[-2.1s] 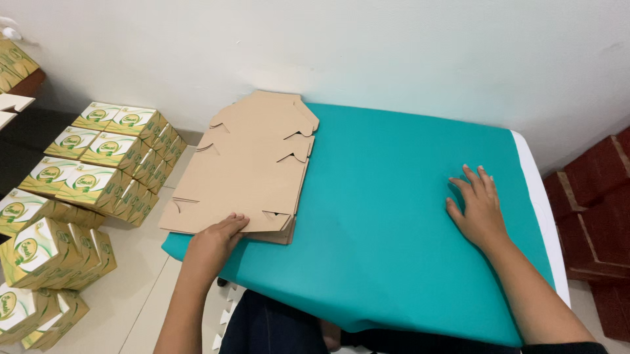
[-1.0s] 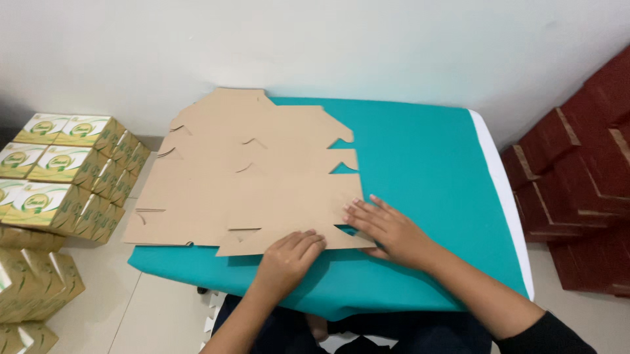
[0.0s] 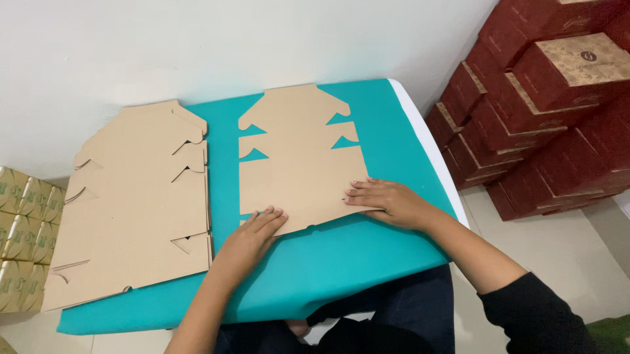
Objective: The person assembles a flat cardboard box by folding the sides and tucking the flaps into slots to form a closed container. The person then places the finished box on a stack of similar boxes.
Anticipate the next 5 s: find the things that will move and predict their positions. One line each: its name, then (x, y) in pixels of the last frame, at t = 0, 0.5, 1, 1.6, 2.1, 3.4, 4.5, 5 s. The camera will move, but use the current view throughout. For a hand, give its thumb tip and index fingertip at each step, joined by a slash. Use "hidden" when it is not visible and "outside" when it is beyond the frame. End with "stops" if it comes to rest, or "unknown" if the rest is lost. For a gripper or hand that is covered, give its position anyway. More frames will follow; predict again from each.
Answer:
red and brown cardboard box blank: (300, 157) (303, 153) (302, 153) (303, 152) (302, 150) stops
left hand: (277, 236)/(288, 217) (261, 187)/(246, 194) (315, 230)/(310, 197) (317, 227)/(307, 197) (284, 219)/(267, 195) (267, 157)/(230, 135) (321, 206)/(305, 175) (300, 201)/(290, 183)
right hand: (361, 211)/(346, 203) (357, 172)/(362, 166) (352, 172)/(356, 160) (331, 212)/(320, 194) (357, 209)/(353, 183) (348, 131)/(362, 107) (315, 191)/(305, 175) (333, 188)/(326, 174)

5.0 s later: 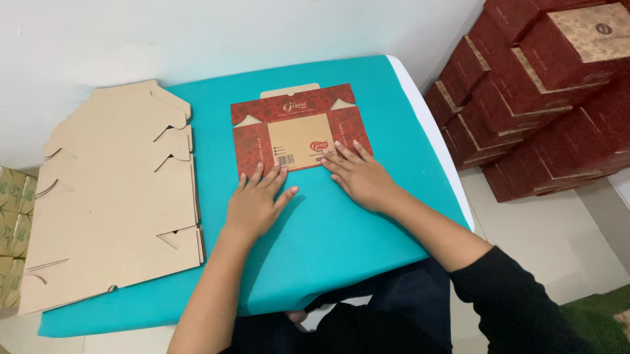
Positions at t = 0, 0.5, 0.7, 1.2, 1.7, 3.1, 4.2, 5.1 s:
red and brown cardboard box blank: (299, 132) (297, 132) (298, 132) (302, 132) (304, 131) (298, 127) (300, 127) (290, 186)
left hand: (297, 191)/(285, 172) (264, 178)/(237, 156) (266, 176)/(232, 162) (258, 159)/(227, 145) (261, 153)/(206, 129) (322, 207)/(312, 172) (246, 147)/(229, 137) (190, 136)/(176, 109)
right hand: (331, 177)/(323, 161) (355, 166)/(361, 137) (356, 165)/(369, 140) (361, 148)/(376, 130) (354, 141)/(369, 113) (325, 188)/(315, 176) (376, 163)/(372, 151) (295, 208)/(285, 180)

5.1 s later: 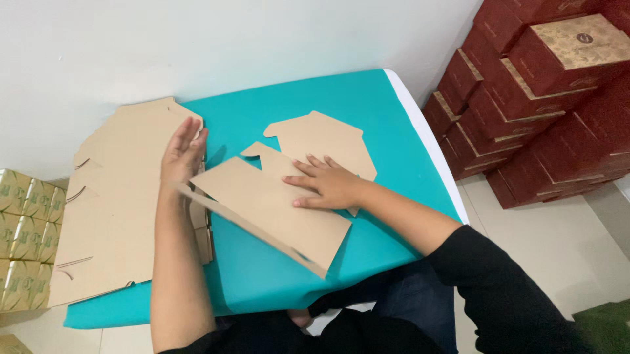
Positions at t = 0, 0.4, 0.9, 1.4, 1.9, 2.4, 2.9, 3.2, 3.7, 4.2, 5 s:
red and brown cardboard box blank: (290, 187) (311, 178) (313, 169) (312, 166) (311, 163) (311, 161) (313, 160) (313, 160) (313, 160) (315, 157) (315, 154)
left hand: (201, 143)/(190, 119) (244, 186)/(239, 169) (228, 210)/(244, 184) (242, 223)/(247, 208) (237, 220)/(243, 207) (242, 192)/(227, 168) (265, 216)/(247, 196) (273, 221)/(249, 196) (284, 230)/(255, 195) (276, 208)/(254, 194) (304, 218)/(279, 191)
right hand: (295, 206)/(286, 182) (312, 187)/(321, 159) (312, 175)/(324, 151) (312, 174)/(324, 152) (293, 188)/(298, 160) (255, 210)/(244, 195) (261, 212)/(249, 199) (268, 208)/(260, 198) (318, 184)/(309, 172) (315, 190)/(314, 186) (301, 198)/(289, 189)

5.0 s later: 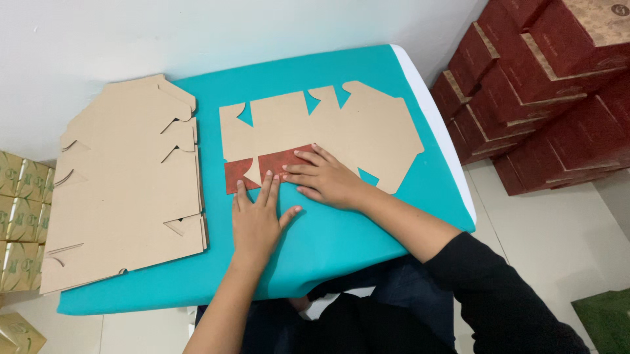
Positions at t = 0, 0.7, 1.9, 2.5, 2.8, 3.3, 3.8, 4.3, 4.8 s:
red and brown cardboard box blank: (315, 140) (314, 140) (303, 136) stops
left hand: (302, 208)/(276, 178) (301, 210)/(283, 178) (301, 170)/(306, 163) (313, 183)/(310, 154) (319, 184)/(318, 163) (319, 192)/(317, 166) (314, 189)/(312, 172) (314, 172)/(314, 158) (309, 167)/(309, 160)
right hand: (299, 187)/(287, 177) (331, 180)/(322, 173) (338, 206)/(331, 168) (328, 137)/(336, 138) (323, 137)/(332, 134) (332, 173)/(326, 168) (354, 168)/(347, 164) (392, 164)/(380, 148) (393, 166)/(380, 154)

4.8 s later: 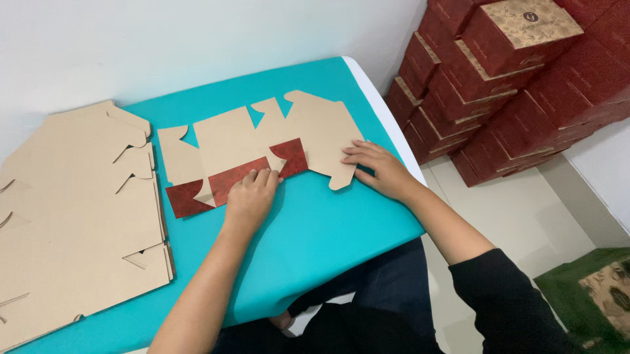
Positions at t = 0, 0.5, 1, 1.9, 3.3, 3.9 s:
left hand: (274, 182)/(274, 175) (310, 204)/(306, 186) (319, 202)/(315, 171) (321, 194)/(307, 173) (292, 212)/(265, 194) (243, 210)/(217, 191)
right hand: (355, 172)/(342, 161) (347, 175)/(342, 172) (338, 157)/(339, 143) (352, 171)/(343, 162) (323, 204)/(316, 190) (294, 220)/(283, 202)

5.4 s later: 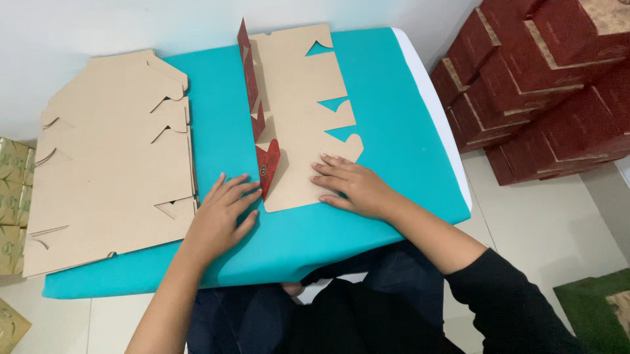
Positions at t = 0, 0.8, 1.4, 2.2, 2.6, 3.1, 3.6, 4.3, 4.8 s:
red and brown cardboard box blank: (298, 118) (298, 116) (297, 115) (295, 114) (296, 115) (322, 117) (332, 122) (333, 128) (334, 129)
left hand: (256, 212)/(263, 193) (276, 207)/(272, 195) (273, 196)/(269, 189) (271, 195)/(276, 180) (271, 194)/(276, 181) (237, 167)/(221, 146) (246, 163)/(243, 143) (238, 167)/(237, 134) (240, 157)/(243, 154)
right hand: (319, 200)/(312, 181) (317, 204)/(311, 184) (314, 188)/(311, 183) (343, 190)/(323, 193) (353, 167)/(333, 166) (314, 196)/(307, 169) (289, 196)/(286, 165) (295, 166)/(282, 149) (285, 183)/(279, 155)

